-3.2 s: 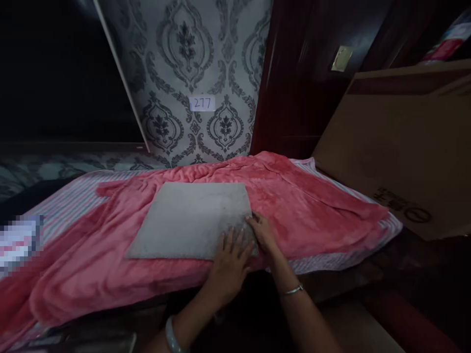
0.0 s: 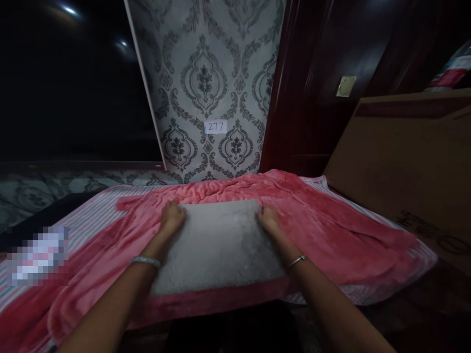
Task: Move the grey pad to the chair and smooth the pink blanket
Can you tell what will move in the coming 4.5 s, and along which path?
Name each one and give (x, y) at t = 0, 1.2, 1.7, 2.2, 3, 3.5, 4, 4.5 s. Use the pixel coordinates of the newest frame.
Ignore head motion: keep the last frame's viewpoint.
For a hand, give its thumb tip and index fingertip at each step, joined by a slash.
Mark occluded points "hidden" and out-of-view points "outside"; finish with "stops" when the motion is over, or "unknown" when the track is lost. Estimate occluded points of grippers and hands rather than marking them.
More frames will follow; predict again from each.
right hand: (255, 210)/(255, 202) (238, 212)/(239, 205) (239, 214)/(240, 206) (242, 242)/(243, 228) (257, 253)/(253, 238) (257, 257)/(252, 239) (248, 221)/(245, 208) (239, 213)/(238, 206)

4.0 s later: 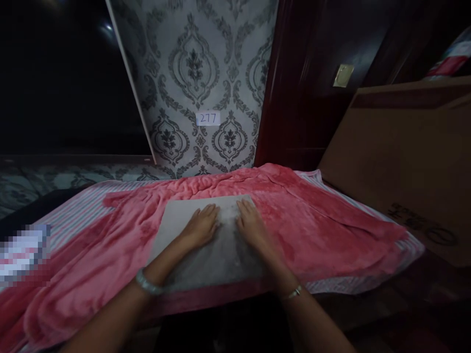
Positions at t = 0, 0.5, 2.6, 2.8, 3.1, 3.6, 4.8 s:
grey furry pad: (206, 238) (206, 238) (207, 224) (219, 230) (219, 239) (228, 244) (255, 293)
left hand: (216, 223)/(218, 209) (227, 211)/(225, 201) (169, 222)/(168, 216) (193, 249)/(193, 240) (201, 258)/(198, 247) (213, 270)/(207, 258) (207, 250)/(217, 249)
right hand: (239, 217)/(237, 203) (231, 209)/(231, 201) (248, 175)/(245, 171) (244, 179)/(241, 170) (255, 232)/(253, 235) (255, 286)/(240, 281) unknown

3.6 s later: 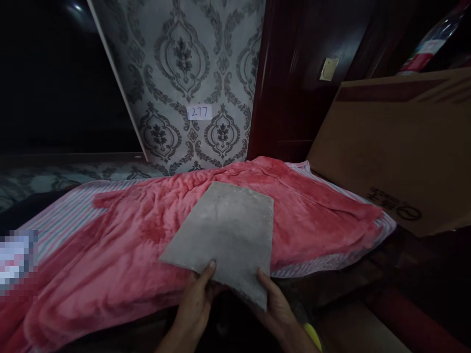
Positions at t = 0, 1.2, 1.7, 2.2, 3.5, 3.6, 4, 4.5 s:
grey furry pad: (229, 234) (258, 274) (245, 195) (212, 226) (240, 238) (240, 238) (233, 218) (226, 220)
left hand: (216, 260)/(208, 249) (209, 242)/(217, 240) unknown

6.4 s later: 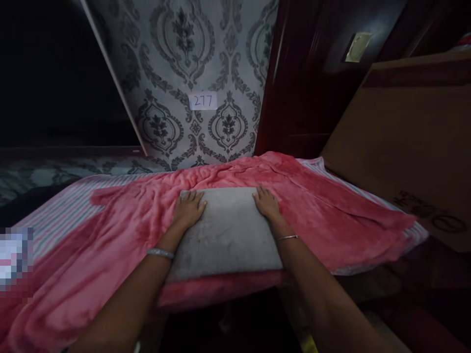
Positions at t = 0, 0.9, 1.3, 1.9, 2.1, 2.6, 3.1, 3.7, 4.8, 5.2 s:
grey furry pad: (223, 228) (223, 228) (223, 228) (223, 228) (223, 228) (223, 228) (233, 227) (221, 199) (230, 224) (229, 225)
left hand: (204, 201)/(202, 193) (206, 247)/(203, 224) (207, 246)/(204, 224) (184, 280)/(181, 251) (178, 279)/(184, 252) (164, 282)/(179, 254) (175, 245)/(158, 222) (182, 196)/(183, 189) (202, 179)/(201, 166) (189, 221)/(191, 217)
right hand: (255, 194)/(257, 187) (220, 243)/(221, 222) (277, 245)/(277, 227) (276, 253)/(277, 234) (246, 272)/(242, 248) (224, 270)/(207, 243) (227, 237)/(210, 223) (244, 204)/(238, 199) (256, 202)/(255, 204) (263, 237)/(256, 232)

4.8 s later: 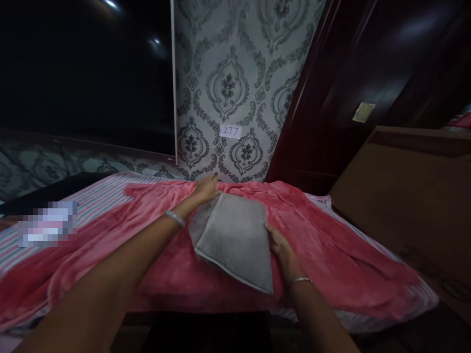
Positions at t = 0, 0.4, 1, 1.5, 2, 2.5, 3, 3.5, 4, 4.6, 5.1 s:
grey furry pad: (235, 235) (235, 235) (229, 237) (230, 237) (230, 237) (230, 237) (230, 237) (230, 237) (228, 236) (228, 234) (226, 244)
left hand: (219, 191)/(220, 180) (203, 222)/(203, 221) (193, 227)/(191, 224) (229, 239)/(228, 220) (235, 213)/(233, 203) (234, 209)/(230, 200) (238, 234)/(237, 216) (201, 255)/(206, 240) (186, 247)/(186, 240) (200, 255)/(197, 241) (195, 271)/(192, 257)
right hand: (261, 221)/(261, 223) (263, 253)/(257, 249) (265, 262)/(260, 254) (236, 228)/(236, 215) (235, 230)/(235, 217) (240, 211)/(243, 203) (240, 212)/(243, 205) (241, 213)/(244, 205) (261, 247)/(263, 233) (255, 262)/(252, 250) (271, 282)/(265, 267)

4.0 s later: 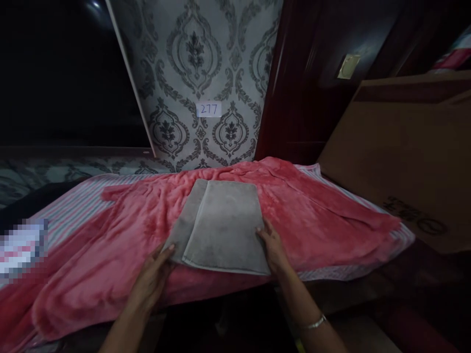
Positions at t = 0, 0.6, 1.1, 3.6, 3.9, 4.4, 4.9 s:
left hand: (178, 244)/(179, 236) (197, 248)/(191, 235) (193, 266)/(188, 252) outside unknown
right hand: (257, 227)/(258, 212) (253, 244)/(249, 231) (271, 258)/(264, 244) unknown

